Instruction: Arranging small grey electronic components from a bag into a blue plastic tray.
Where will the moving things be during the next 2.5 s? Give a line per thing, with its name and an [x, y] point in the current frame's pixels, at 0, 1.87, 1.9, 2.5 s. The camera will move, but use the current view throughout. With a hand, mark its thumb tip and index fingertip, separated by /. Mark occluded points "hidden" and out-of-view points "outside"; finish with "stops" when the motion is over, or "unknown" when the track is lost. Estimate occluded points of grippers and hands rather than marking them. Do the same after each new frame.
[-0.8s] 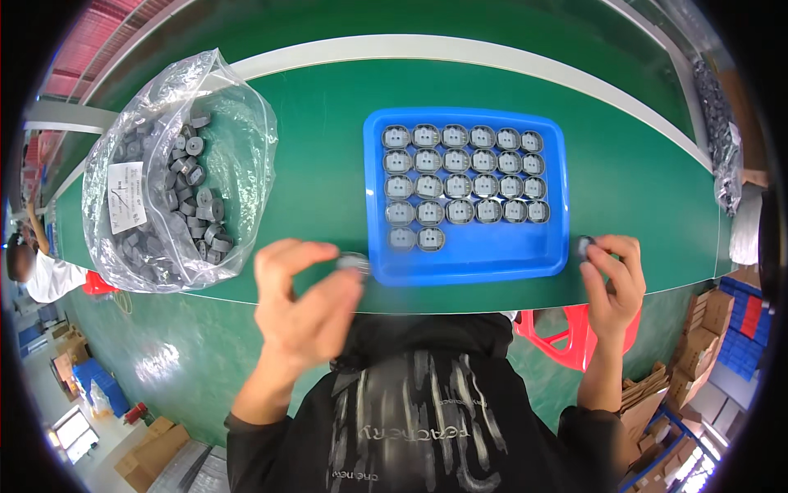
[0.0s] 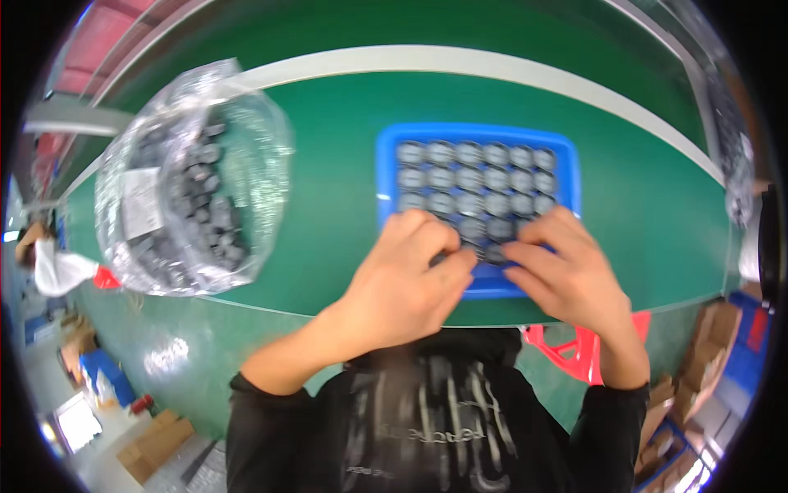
small grey electronic component: hidden [226, 193] [227, 192] [344, 226]
left hand: [452, 272]/[466, 254] [237, 184]/[229, 175] [232, 186]/[225, 177] [336, 235]/[337, 212]
right hand: [517, 271]/[515, 252] [342, 83]/[359, 80] [400, 68]/[409, 68] [615, 260]/[620, 253]

